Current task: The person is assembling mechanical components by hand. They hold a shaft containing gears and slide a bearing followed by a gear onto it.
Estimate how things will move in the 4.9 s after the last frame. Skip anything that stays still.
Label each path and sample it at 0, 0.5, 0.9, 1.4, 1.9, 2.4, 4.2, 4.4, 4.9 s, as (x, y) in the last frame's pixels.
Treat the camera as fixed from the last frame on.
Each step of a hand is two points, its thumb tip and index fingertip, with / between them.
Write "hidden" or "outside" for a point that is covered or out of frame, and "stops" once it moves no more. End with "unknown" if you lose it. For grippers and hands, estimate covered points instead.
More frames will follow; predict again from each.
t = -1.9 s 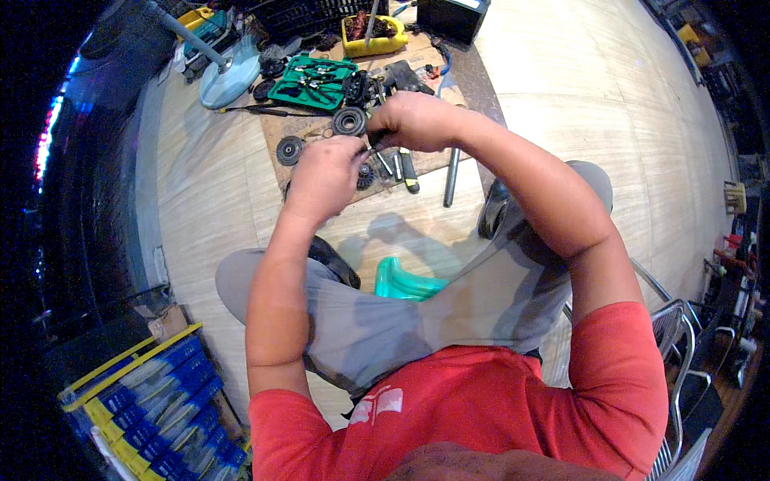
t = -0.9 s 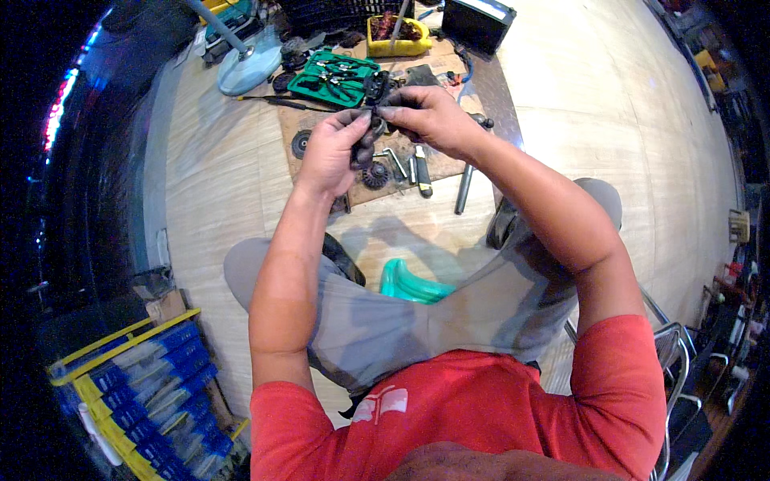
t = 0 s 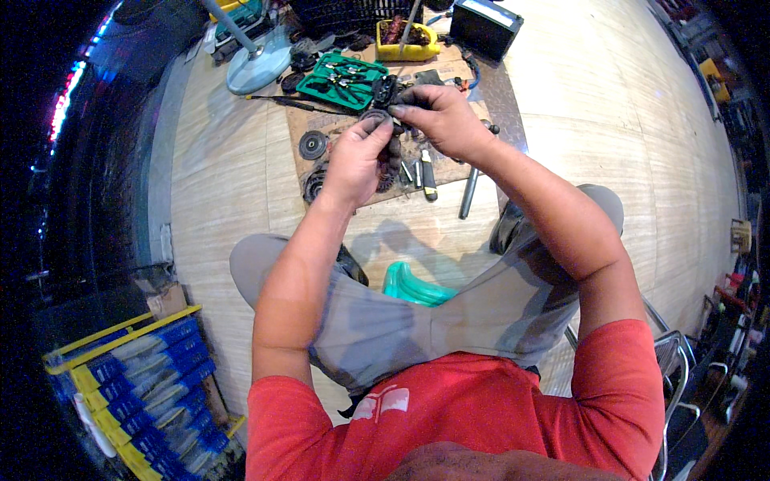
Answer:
left hand: (390, 120)/(399, 120) (392, 123)/(400, 124) (391, 128)/(393, 133) (395, 128)/(397, 127) (397, 129)/(395, 137) (388, 119)/(402, 123) stops

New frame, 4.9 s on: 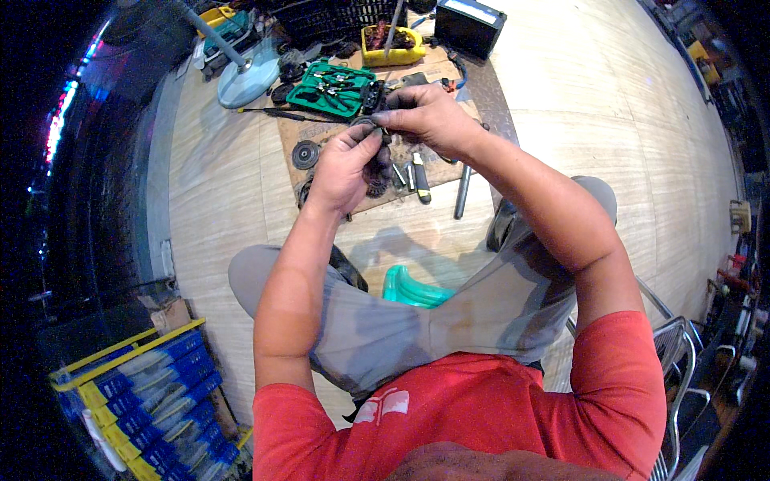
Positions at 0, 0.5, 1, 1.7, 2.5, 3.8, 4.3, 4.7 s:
small thin dark metal part: (380, 126) (382, 132) (376, 126) (374, 129) (380, 122) (365, 141) (376, 145) (385, 154)
left hand: (378, 133)/(385, 132) (379, 140)/(389, 138) (375, 133)/(383, 132) (376, 138)/(387, 139) (355, 124)/(372, 132) (355, 142)/(368, 139) (361, 146)/(374, 143) (378, 162)/(376, 161)
right hand: (378, 121)/(378, 118) (379, 124)/(378, 125) (376, 118)/(377, 118) (374, 124)/(381, 125) (388, 132)/(390, 122) (410, 96)/(391, 88) (400, 150)/(383, 135) (399, 153)/(397, 142)

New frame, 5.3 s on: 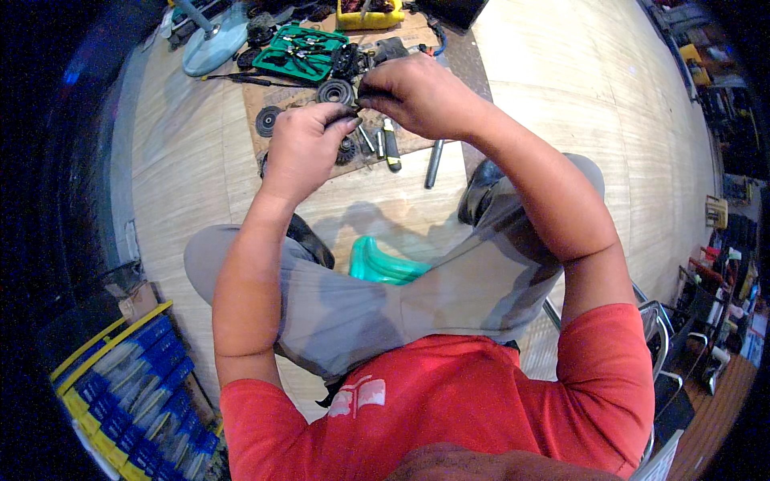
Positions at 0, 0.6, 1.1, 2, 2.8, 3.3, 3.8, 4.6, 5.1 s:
small thin dark metal part: (357, 109) (351, 101) (349, 106) (352, 97) (342, 109) (343, 93) stops
left hand: (348, 123)/(348, 112) (344, 110)/(342, 102) (344, 110)/(350, 113) (343, 108)/(342, 103) (340, 111)/(347, 118) (338, 106)/(341, 104) (332, 101)/(334, 98) (335, 103)/(344, 110) (328, 100)/(328, 96)
right hand: (368, 105)/(377, 97) (364, 102)/(375, 97) (364, 105)/(363, 93) (362, 93)/(371, 86) (359, 110)/(364, 98) (360, 99)/(360, 86) (357, 90)/(360, 79) (358, 106)/(361, 90) (355, 90)/(362, 80)

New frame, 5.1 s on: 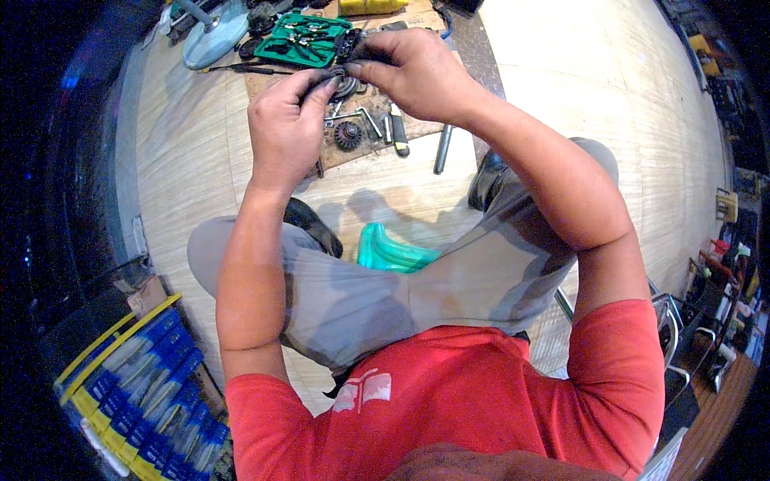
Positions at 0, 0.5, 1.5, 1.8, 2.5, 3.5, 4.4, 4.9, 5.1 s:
small thin dark metal part: (340, 72) (350, 72) (352, 82) (360, 94) (353, 79) (352, 86) (355, 81) (351, 91) (353, 82)
left hand: (329, 83)/(328, 79) (341, 84)/(345, 81) (339, 94)/(342, 85) (338, 103)/(344, 91) (341, 93)/(342, 81) (342, 94)/(347, 93) (338, 97)/(340, 84) (341, 103)/(344, 95) (337, 96)/(340, 85)
right hand: (356, 72)/(363, 61) (365, 65)/(367, 57) (361, 83)/(378, 71) (373, 101)/(386, 85) (364, 79)/(374, 80) (364, 87)/(377, 74) (366, 81)/(381, 84) (368, 89)/(377, 77) (365, 81)/(374, 80)

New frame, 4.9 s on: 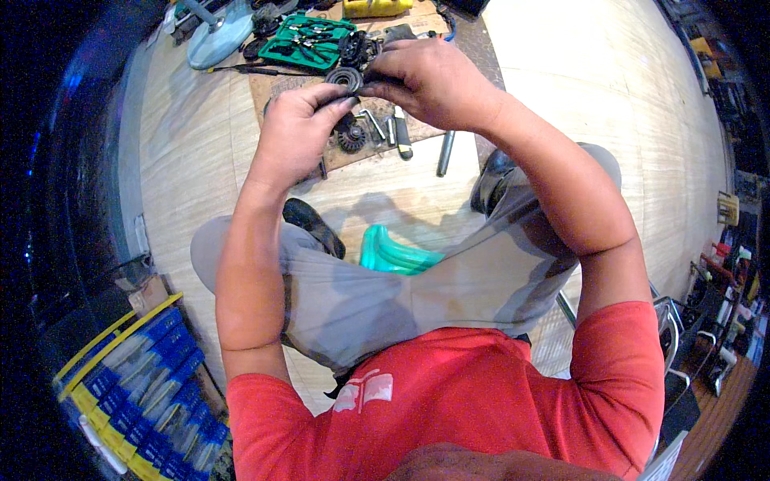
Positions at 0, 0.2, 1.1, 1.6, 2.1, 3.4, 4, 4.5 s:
small thin dark metal part: (357, 93) (359, 84) (358, 95) (360, 80) (361, 85) (356, 74) (364, 86) (361, 97)
left hand: (347, 105)/(350, 96) (344, 98)/(346, 87) (347, 107)/(350, 95) (340, 95)/(343, 83) (346, 99)/(346, 87) (339, 93)/(341, 79) (344, 103)/(347, 91) (336, 109)/(346, 96)
right hand: (374, 91)/(383, 79) (371, 84)/(379, 82) (372, 91)/(380, 81) (366, 81)/(379, 86) (372, 84)/(385, 78) (368, 78)/(381, 71) (395, 78)/(394, 67) (381, 94)/(390, 85)

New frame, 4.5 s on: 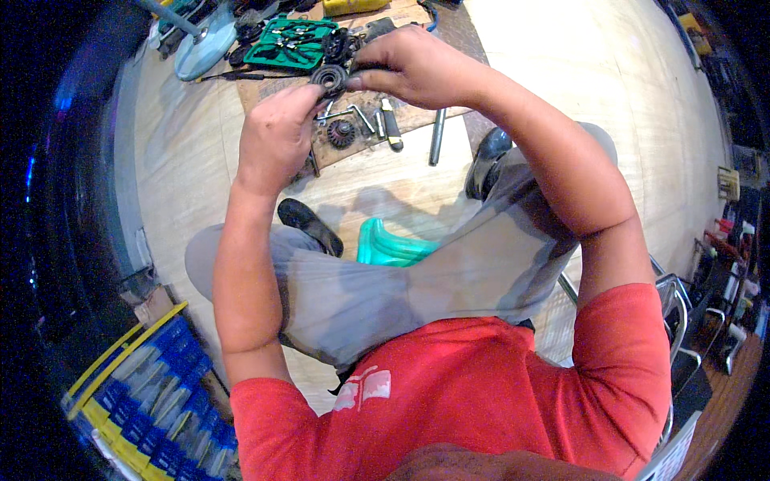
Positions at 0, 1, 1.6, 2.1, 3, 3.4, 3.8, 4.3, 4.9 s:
small thin dark metal part: (336, 90) (318, 110) (376, 76) hidden hidden hidden hidden hidden hidden
black finned gear rotor on a shaft: (340, 133) (340, 133) (340, 133) (340, 133) (340, 133) (340, 133) (338, 135) (320, 99) (316, 66)
left hand: (313, 104)/(321, 90) (294, 125)/(299, 122) (202, 118)/(191, 95) (218, 169)/(206, 122) (234, 147)/(226, 108) (234, 137)/(227, 105) (237, 136)/(227, 110) (256, 121)/(244, 99) (285, 80)/(315, 61)
right hand: (355, 85)/(365, 75) (335, 108)/(346, 102) (381, 73)/(387, 81) (338, 30)/(344, 36) (393, 144)/(395, 149) (369, 140)/(378, 140) (344, 134)/(358, 130) (337, 102)/(348, 91) (343, 90)/(348, 59)

